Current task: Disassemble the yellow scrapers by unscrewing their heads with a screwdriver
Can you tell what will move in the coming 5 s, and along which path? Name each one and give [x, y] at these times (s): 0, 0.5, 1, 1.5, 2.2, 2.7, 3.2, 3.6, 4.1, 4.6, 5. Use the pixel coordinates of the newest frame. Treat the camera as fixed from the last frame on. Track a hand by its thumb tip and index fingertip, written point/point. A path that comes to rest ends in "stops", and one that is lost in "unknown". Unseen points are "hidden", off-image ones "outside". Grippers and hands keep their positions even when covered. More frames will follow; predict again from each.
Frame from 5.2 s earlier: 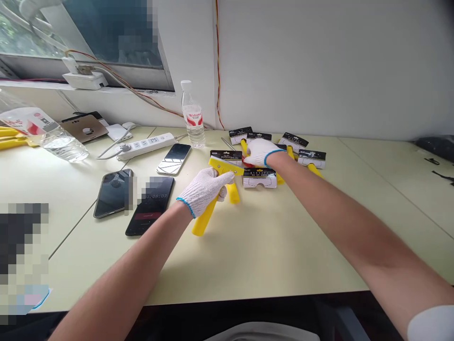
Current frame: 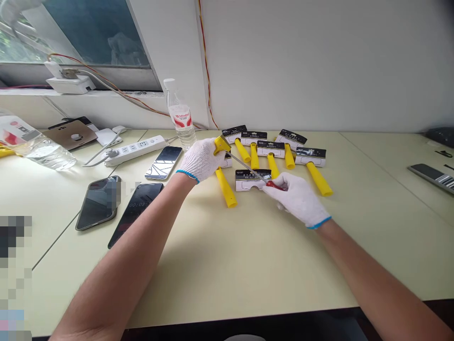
right hand: [262, 186]/[276, 192] [259, 188]/[272, 195] [263, 180]/[267, 200] [266, 181]/[271, 192] [263, 183]/[266, 201] [263, 184]/[270, 193] [260, 188]/[270, 195] [260, 186]/[265, 202] [262, 185]/[268, 194] [260, 189]/[270, 194] [262, 181]/[263, 200]

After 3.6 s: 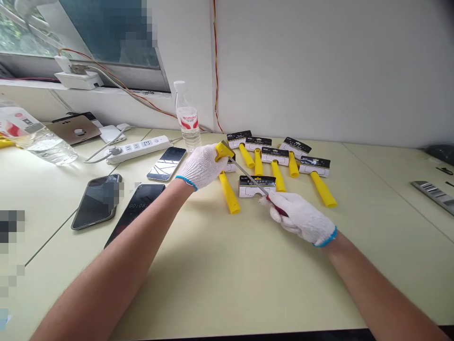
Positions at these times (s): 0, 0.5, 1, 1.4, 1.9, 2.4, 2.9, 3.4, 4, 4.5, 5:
red-handled screwdriver: [263, 192] [265, 184] [263, 187] [263, 191] [265, 183] [264, 185] [263, 190] [263, 192] [264, 186] [265, 186] [264, 190]
right hand: [265, 194]/[269, 210] [266, 192]/[272, 202] [264, 197]/[273, 202] [267, 189]/[267, 208] [269, 190]/[275, 199] [266, 194]/[274, 199] [264, 200]/[272, 205] [266, 190]/[267, 208] [266, 190]/[271, 204] [265, 195]/[275, 200] [264, 197]/[265, 207]

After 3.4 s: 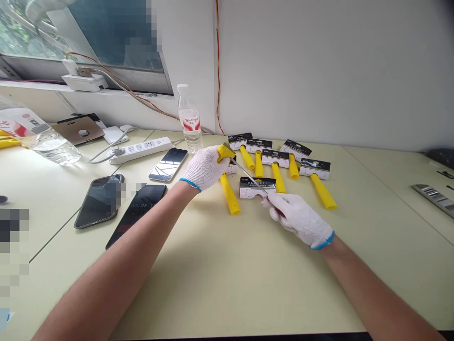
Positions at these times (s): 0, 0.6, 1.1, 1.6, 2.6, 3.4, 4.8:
right hand: [267, 192]/[267, 210] [267, 192]/[272, 206] [265, 196]/[275, 201] [265, 198]/[265, 209] [265, 196]/[274, 204] [269, 193]/[273, 200] [264, 198]/[272, 205]

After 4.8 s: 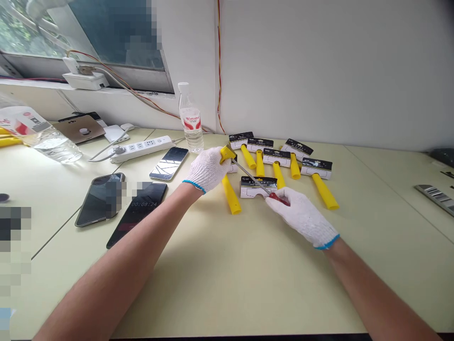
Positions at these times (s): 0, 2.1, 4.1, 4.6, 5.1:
yellow scraper: [226, 154] [228, 156] [206, 165] [209, 160] [216, 152]
red-handled screwdriver: [265, 190] [268, 188] [299, 173] [294, 182] hidden
left hand: [226, 162]/[226, 163] [228, 161]/[227, 166] [227, 127]/[217, 148] [220, 148]/[212, 131] [224, 140]/[219, 134]
right hand: [265, 197]/[273, 205] [274, 188]/[283, 208] [302, 180]/[302, 183] [295, 186]/[297, 181] [268, 191]/[270, 182]

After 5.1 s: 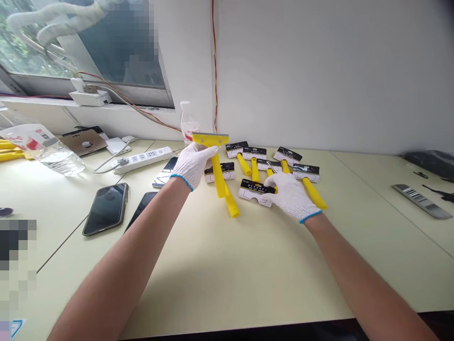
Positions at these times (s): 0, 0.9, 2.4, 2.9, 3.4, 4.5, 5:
yellow scraper: [216, 161] [242, 170] [290, 182] [264, 177] [269, 184] stops
black and white cardboard sleeve: [256, 192] [251, 201] [301, 162] [260, 162] [264, 164] stops
yellow scraper: [228, 198] [228, 198] [227, 193] [219, 175] [239, 172] [294, 151] [281, 158]
black and white cardboard sleeve: [221, 172] [221, 172] [221, 172] [226, 163] [247, 173] [236, 198] [236, 198]
left hand: [222, 151]/[217, 146] [246, 156]/[227, 146] [233, 187]/[220, 191] [225, 179]/[220, 178] [241, 176]/[232, 175] [234, 183]/[223, 184] [264, 182]/[255, 160]
right hand: [263, 195]/[264, 187] [264, 194]/[262, 192] [310, 160]/[310, 159] [273, 158]/[274, 152] [246, 166]/[252, 156] [305, 148]/[302, 147] [299, 149]/[295, 143]

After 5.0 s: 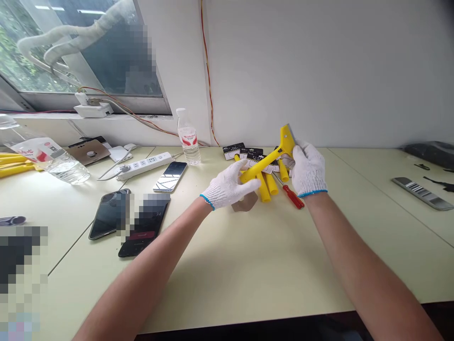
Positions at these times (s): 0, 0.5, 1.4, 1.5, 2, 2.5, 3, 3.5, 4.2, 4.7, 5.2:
red-handled screwdriver: [286, 189] [285, 192] [256, 184] [256, 186] [253, 187] [253, 189] [254, 189] [253, 189] [257, 196] stops
yellow scraper: [272, 157] [223, 163] [205, 172] [207, 171] [213, 165] [214, 165] [214, 165] [213, 165] [216, 167] stops
left hand: [258, 181]/[250, 160] [229, 164]/[230, 158] [217, 168]/[212, 158] [218, 169]/[214, 159] [222, 169]/[219, 166] [220, 169]/[217, 168] [220, 169]/[217, 167] [220, 169]/[217, 168] [216, 172]/[217, 171] stops
right hand: [291, 148]/[288, 142] [278, 183]/[288, 187] [260, 192]/[264, 197] [260, 194]/[264, 200] [258, 196]/[262, 203] [258, 197]/[263, 203] [258, 197]/[263, 204] [258, 197]/[262, 203] [264, 197]/[266, 214] [262, 196]/[265, 215] [259, 197]/[263, 214]

